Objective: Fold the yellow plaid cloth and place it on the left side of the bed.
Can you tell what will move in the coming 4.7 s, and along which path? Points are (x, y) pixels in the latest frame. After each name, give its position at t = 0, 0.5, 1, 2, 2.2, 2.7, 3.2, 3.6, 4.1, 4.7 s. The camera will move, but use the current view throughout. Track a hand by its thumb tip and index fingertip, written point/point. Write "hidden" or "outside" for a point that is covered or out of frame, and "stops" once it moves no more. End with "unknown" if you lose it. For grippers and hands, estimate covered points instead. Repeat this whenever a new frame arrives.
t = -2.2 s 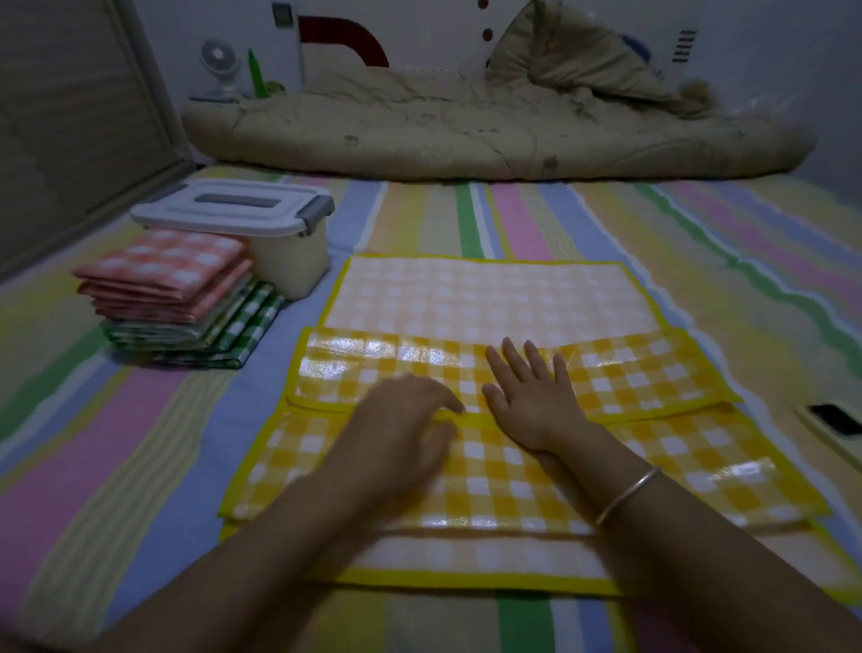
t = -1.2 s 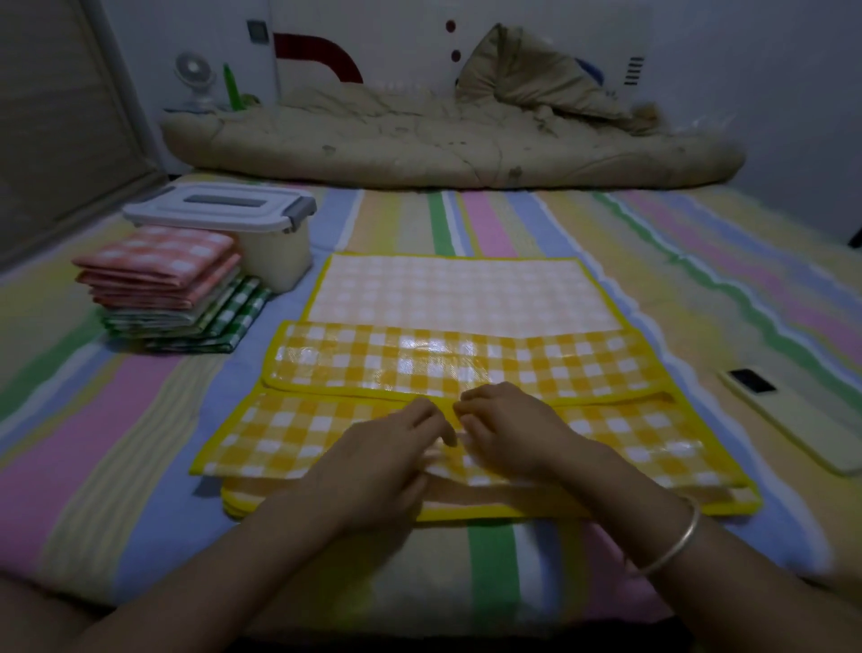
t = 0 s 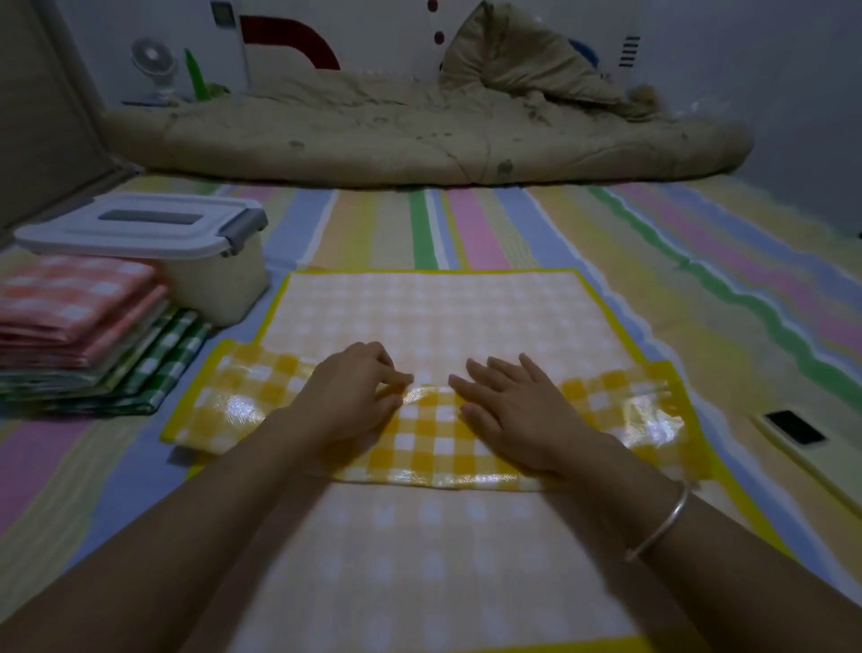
yellow plaid cloth: (434, 431) (423, 445) (420, 442) (429, 445) (427, 446) stops
left hand: (406, 390)/(417, 369) (400, 384)/(401, 379) (453, 428)/(446, 377) (435, 439)/(431, 388) (435, 439)/(430, 386) (432, 437)/(425, 383) (433, 439)/(427, 383) (435, 441)/(427, 387) (436, 441)/(430, 386) (281, 433)/(297, 390)
right hand: (469, 403)/(450, 372) (456, 414)/(448, 387) (454, 422)/(451, 395) (649, 374)/(651, 366) (644, 382)/(647, 423) (624, 418)/(646, 407) (623, 431)/(665, 411) (459, 462)/(460, 403) (491, 412)/(505, 375) (443, 437)/(441, 386)

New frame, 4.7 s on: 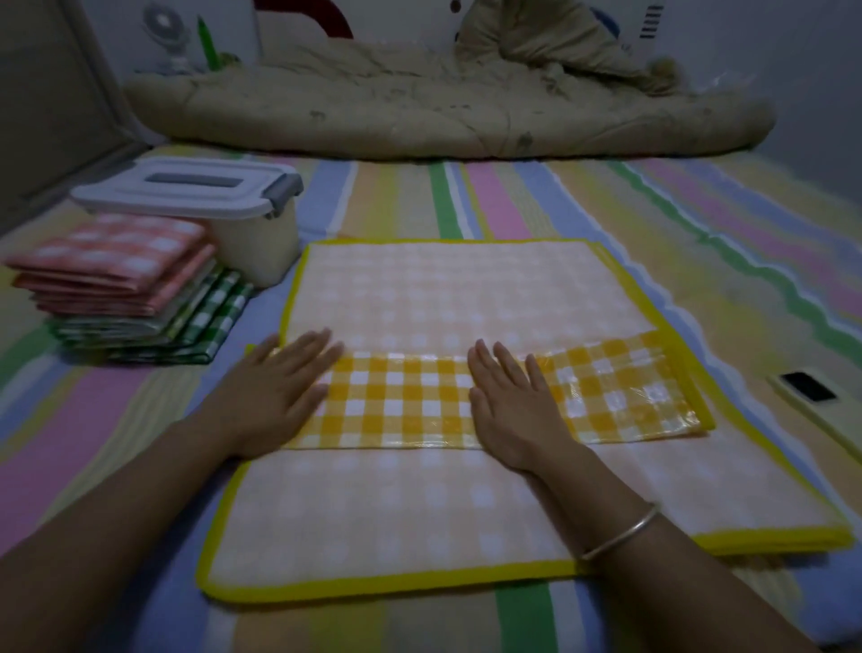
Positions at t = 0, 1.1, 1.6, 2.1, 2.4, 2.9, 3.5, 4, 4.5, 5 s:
yellow plaid cloth: (458, 400) (469, 404) (474, 402) (486, 393) (406, 360) (373, 408) (381, 418) (378, 419) (389, 412) (399, 403)
left hand: (328, 382)/(339, 346) (480, 434)/(462, 379) (481, 429)/(459, 370) (504, 440)/(480, 369) (460, 421)/(470, 400) (271, 374)/(270, 404) (359, 395)/(368, 339) (337, 383)/(347, 356) (376, 436)/(372, 372) (406, 442)/(386, 374)
right hand: (480, 387)/(472, 345) (544, 438)/(535, 452) (562, 407)/(555, 407) (574, 354)/(567, 357) (465, 370)/(462, 308) (374, 454)/(374, 387) (401, 401)/(406, 352) (428, 371)/(440, 327) (471, 398)/(472, 392) (466, 368)/(461, 374)

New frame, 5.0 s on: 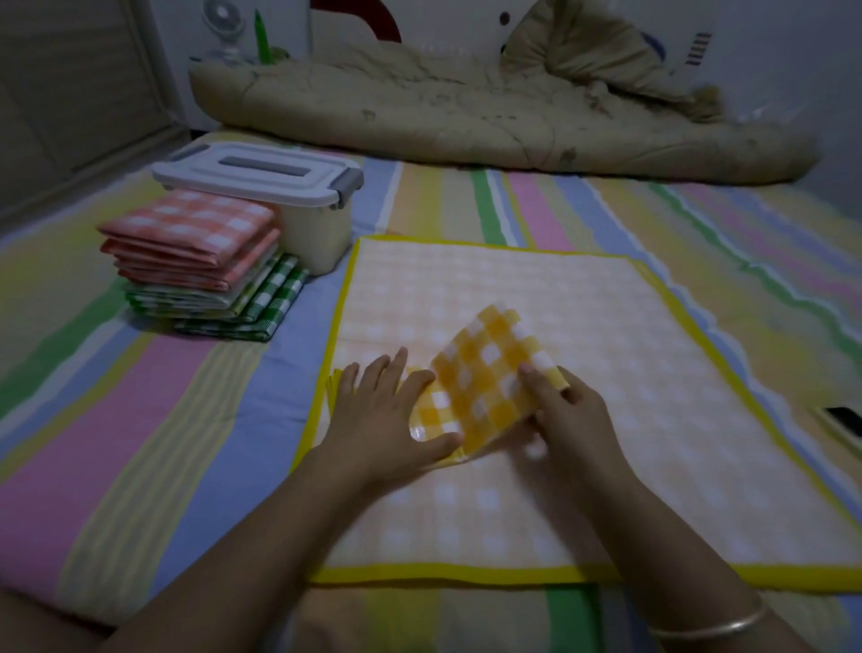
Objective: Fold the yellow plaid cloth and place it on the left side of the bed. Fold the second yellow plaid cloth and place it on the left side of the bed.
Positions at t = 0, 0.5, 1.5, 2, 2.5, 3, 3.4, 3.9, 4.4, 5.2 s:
yellow plaid cloth: (451, 397) (375, 400) (385, 410) (189, 161) (198, 248) (188, 214) (194, 219) (176, 236) (150, 243) (118, 248)
stack of folded pink and green cloths: (202, 267) (202, 267) (202, 267) (202, 267) (202, 267) (202, 267) (202, 267) (186, 286) (199, 282) (200, 285)
left hand: (457, 436)/(434, 369) (328, 337)/(349, 323) (369, 399)/(373, 351) (77, 136)/(110, 148) (147, 242)/(177, 234) (151, 208)/(151, 213) (150, 210)/(153, 213) (198, 230)/(177, 272) (155, 229)/(161, 262) (180, 268)/(179, 240)
right hand: (522, 369)/(516, 375) (379, 449)/(369, 372) (414, 390)/(414, 380) (243, 188)/(248, 191) (216, 258)/(242, 262) (225, 231)/(231, 231) (226, 219)/(268, 245) (253, 294)/(247, 287) (272, 255)/(289, 256) (213, 320)/(226, 242)

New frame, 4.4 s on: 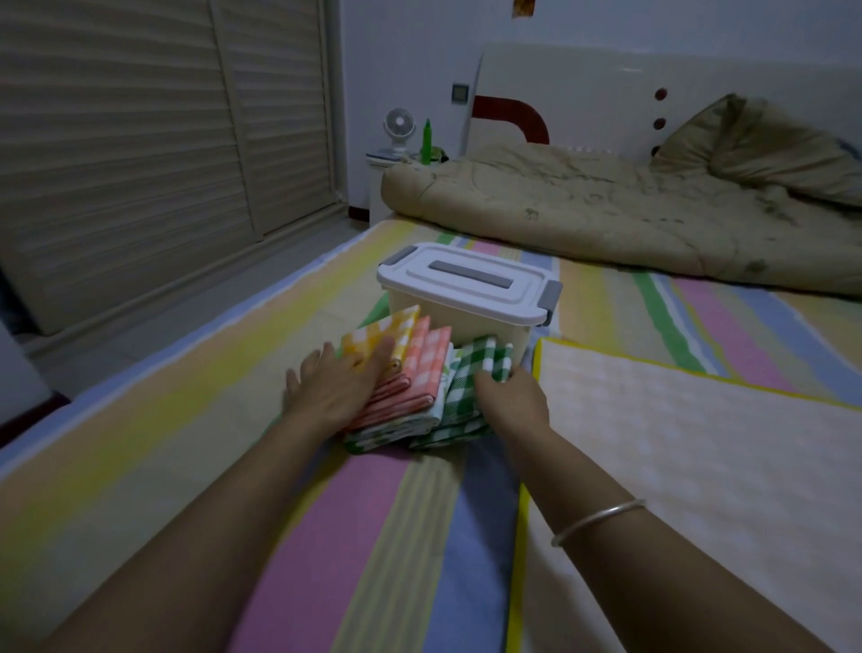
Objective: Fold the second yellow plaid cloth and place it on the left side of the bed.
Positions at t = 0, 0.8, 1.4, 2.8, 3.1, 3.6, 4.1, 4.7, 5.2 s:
yellow plaid cloth: (377, 343) (349, 344) (342, 358) (322, 331) (331, 333) stops
yellow plaid cloth: (714, 478) (714, 478) (714, 478) (714, 478) (714, 478) (714, 478) (697, 503) (685, 506) (673, 494)
stack of folded pink and green cloths: (420, 392) (417, 393) (427, 398) (421, 375) (425, 382) (407, 380) stops
left hand: (392, 336)/(366, 352) (394, 368)/(388, 335) (424, 410)/(398, 355) (386, 367)/(354, 323) (450, 415)/(447, 391) outside outside (850, 606)/(814, 583) (740, 545)/(720, 545)
right hand: (479, 367)/(486, 365) (408, 421)/(435, 347) (452, 442)/(460, 386) (396, 400)/(463, 341) (468, 445)/(505, 387) outside outside outside outside

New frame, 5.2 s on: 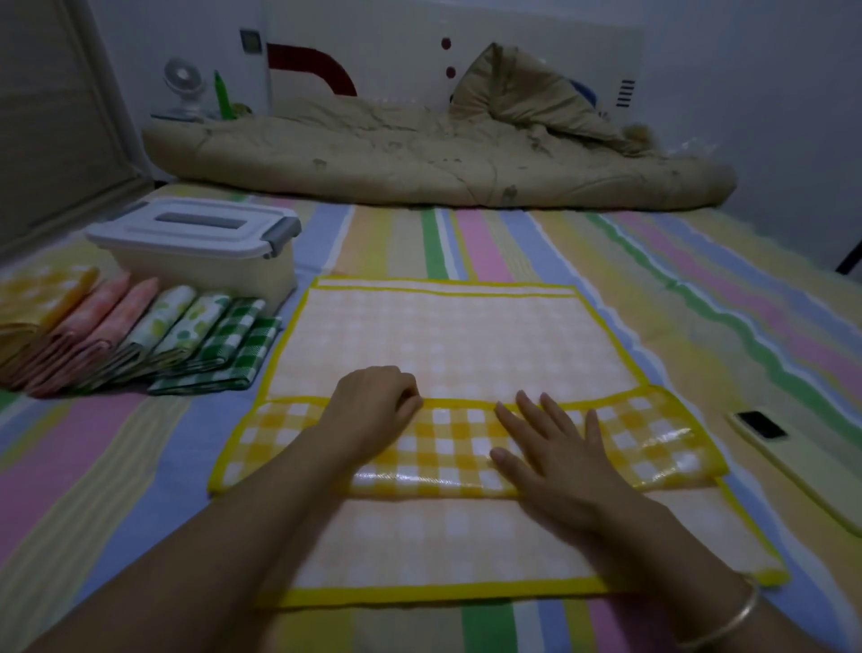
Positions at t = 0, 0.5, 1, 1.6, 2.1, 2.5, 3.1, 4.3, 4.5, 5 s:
yellow plaid cloth: (458, 384) (452, 387) (460, 387) (454, 383) (445, 381) (432, 403) (427, 426) (455, 399) (451, 405) (455, 409)
left hand: (420, 390)/(415, 396) (416, 391)/(410, 386) (382, 461)/(386, 400) (463, 463)/(468, 409) (463, 463)/(465, 413) (472, 469)/(466, 439) (452, 431)/(455, 392) (348, 337)/(370, 329) (337, 338)/(342, 320) (423, 343)/(437, 281)
right hand: (504, 449)/(499, 396) (492, 453)/(493, 397) (488, 461)/(494, 403) (486, 460)/(494, 403) (584, 457)/(594, 410) (589, 420)/(602, 435) (453, 337)/(452, 298) (482, 298)/(480, 295) (481, 306)/(478, 302) (481, 327)/(472, 321)

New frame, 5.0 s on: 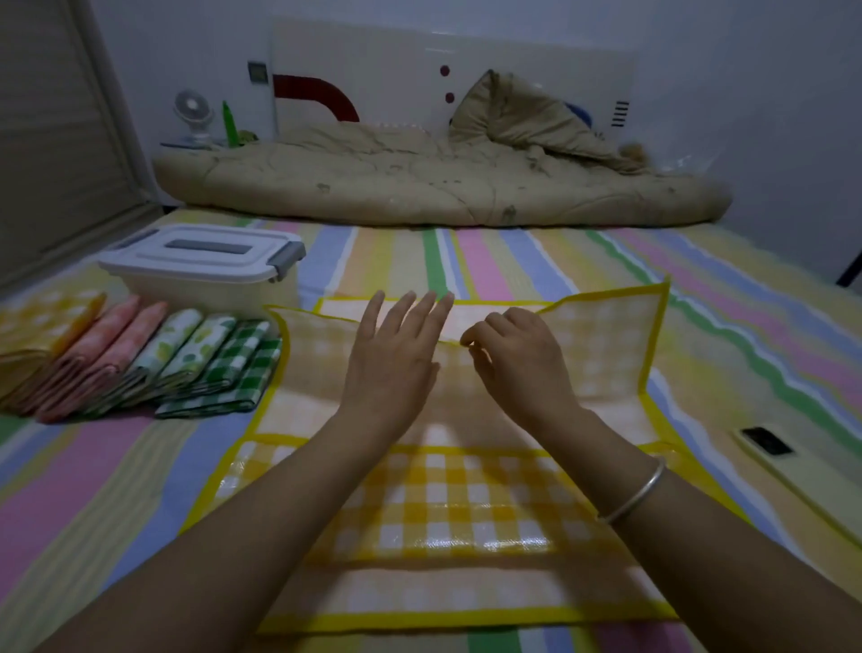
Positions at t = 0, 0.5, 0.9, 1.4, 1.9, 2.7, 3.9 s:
yellow plaid cloth: (458, 428) (457, 428) (459, 432) (462, 454) stops
left hand: (424, 364)/(437, 304) (417, 345)/(423, 348) (434, 362)/(436, 363) (427, 448)/(432, 441) (439, 451)/(437, 401) (438, 445)/(430, 390) (434, 449)/(433, 402)
right hand: (481, 347)/(472, 342) (563, 377)/(553, 363) (570, 388)/(563, 366) (498, 401)/(486, 365) (478, 419)/(490, 379) (480, 408)/(486, 368) (541, 402)/(557, 370)

